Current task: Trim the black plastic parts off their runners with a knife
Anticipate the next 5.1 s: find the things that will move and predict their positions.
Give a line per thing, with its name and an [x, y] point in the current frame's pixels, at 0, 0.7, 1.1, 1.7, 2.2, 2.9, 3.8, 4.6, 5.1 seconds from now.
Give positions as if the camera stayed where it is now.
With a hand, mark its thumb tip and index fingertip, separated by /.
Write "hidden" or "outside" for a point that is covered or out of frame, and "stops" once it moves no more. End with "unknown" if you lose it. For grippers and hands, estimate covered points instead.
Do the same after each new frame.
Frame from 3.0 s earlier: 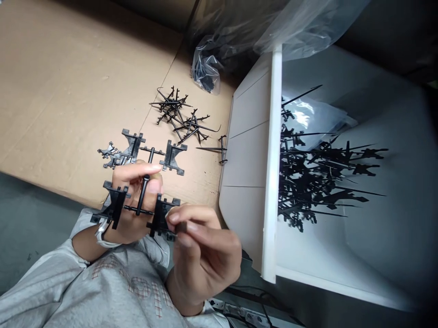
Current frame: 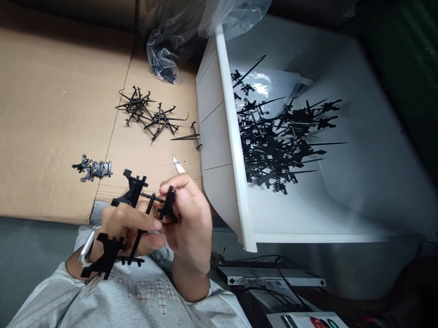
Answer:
black plastic runner: [141, 230] [131, 224] [133, 222] [136, 200] [142, 208] [149, 218] [111, 107] [108, 113] [108, 113]
black plastic bracket part: [131, 190] [119, 193] [120, 189] [148, 166] [158, 179] [173, 197] [177, 197] [142, 177] [136, 180]
black plastic bracket part: [104, 256] [161, 220] [163, 221] [169, 228] [172, 220] hidden hidden [154, 188] [148, 166]
left hand: [162, 237]/[161, 231] [142, 214]/[152, 252] [136, 241]/[179, 228] [118, 200]/[150, 223] unknown
right hand: [175, 180]/[157, 194] [153, 190]/[153, 197] [153, 189]/[158, 200] [167, 195]/[167, 199] [162, 187]/[161, 197] [174, 174]/[164, 197] [173, 169]/[167, 199] [153, 169]/[147, 184] [161, 191]/[151, 175]

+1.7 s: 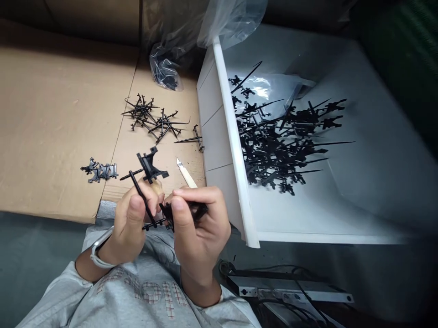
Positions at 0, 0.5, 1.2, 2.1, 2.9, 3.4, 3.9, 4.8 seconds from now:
craft knife with cream handle: [188, 178] [188, 178] [188, 178] [188, 178] [188, 178] [188, 178] [187, 186] [163, 199]
black plastic runner: [142, 197] [147, 205] [154, 215] [118, 114] [116, 120] stops
black plastic bracket part: [152, 166] [162, 178] [175, 194] [180, 194] [147, 177] [142, 180] [138, 183] [144, 192]
black plastic bracket part: [171, 215] [174, 209] hidden hidden [158, 187] [152, 166] stops
right hand: [170, 191]/[170, 195] [165, 183]/[165, 195] [176, 172]/[168, 195] [175, 168]/[171, 197] [157, 170]/[151, 184] [165, 191]/[155, 177] [184, 185]/[175, 177] [164, 200]/[158, 188]

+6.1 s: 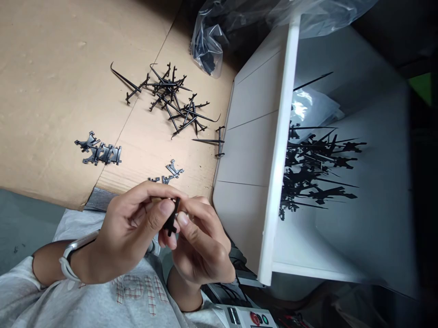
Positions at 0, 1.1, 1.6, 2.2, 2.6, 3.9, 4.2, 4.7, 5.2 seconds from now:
black plastic bracket part: [170, 217] [169, 212] [174, 220] [174, 225] [174, 231] [173, 231] [173, 240] [176, 237] [176, 242]
left hand: [177, 198]/[187, 200] [176, 181]/[166, 204] [182, 187]/[168, 205] [175, 200]/[164, 210] [172, 202]/[169, 216] [169, 199]/[168, 215] [173, 205]/[175, 221] [181, 196]/[171, 219] [174, 205]/[175, 224]

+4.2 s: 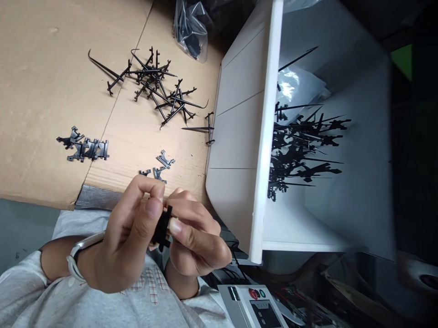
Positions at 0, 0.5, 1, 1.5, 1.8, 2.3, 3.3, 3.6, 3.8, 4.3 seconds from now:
craft knife with cream handle: hidden hidden hidden hidden hidden hidden hidden hidden [181, 224] [189, 205]
left hand: [160, 194]/[164, 210] [165, 184]/[160, 209] [160, 194]/[163, 213] [165, 185]/[160, 209] [167, 189]/[161, 212] [168, 192]/[155, 211] [176, 185]/[158, 208] [178, 177]/[158, 203] [184, 177]/[162, 204] [183, 182]/[174, 209]
right hand: [184, 227]/[165, 237] [186, 232]/[163, 240] [181, 232]/[161, 240] [186, 233]/[162, 238] [186, 238]/[163, 240] [184, 235]/[161, 241] [189, 229]/[166, 240] [185, 233]/[162, 238] [186, 226]/[180, 226] [192, 203]/[196, 202]

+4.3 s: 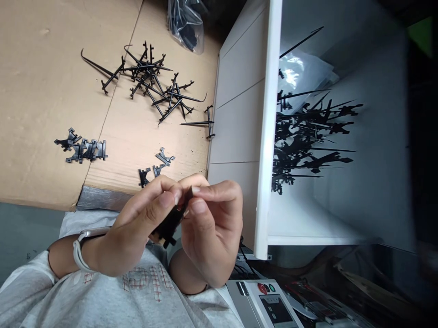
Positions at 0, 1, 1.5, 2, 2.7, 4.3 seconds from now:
left hand: [180, 179]/[173, 206] [174, 180]/[161, 206] [183, 181]/[162, 209] [181, 186]/[163, 211] [179, 189]/[158, 207] [183, 181]/[161, 205]
right hand: [190, 200]/[193, 199] [176, 225]/[166, 237] [175, 228]/[173, 241] [178, 232]/[162, 241] [185, 232]/[166, 239] [186, 226]/[169, 235]

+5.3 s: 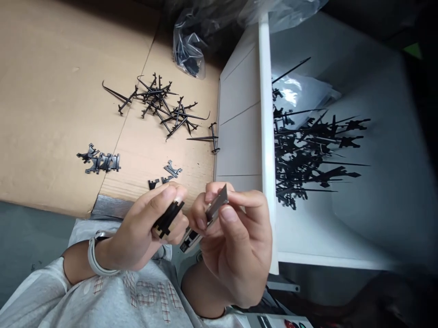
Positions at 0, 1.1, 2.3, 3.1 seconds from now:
craft knife with cream handle: [204, 220] [219, 239] [196, 231] [191, 222]
black plastic bracket part: [168, 218] [71, 155] stops
black plastic bracket part: [153, 184] [153, 184] [159, 210] [170, 216]
right hand: [218, 203]/[219, 200] [224, 189]/[208, 185] [204, 206]/[207, 203] [185, 210]/[198, 196]

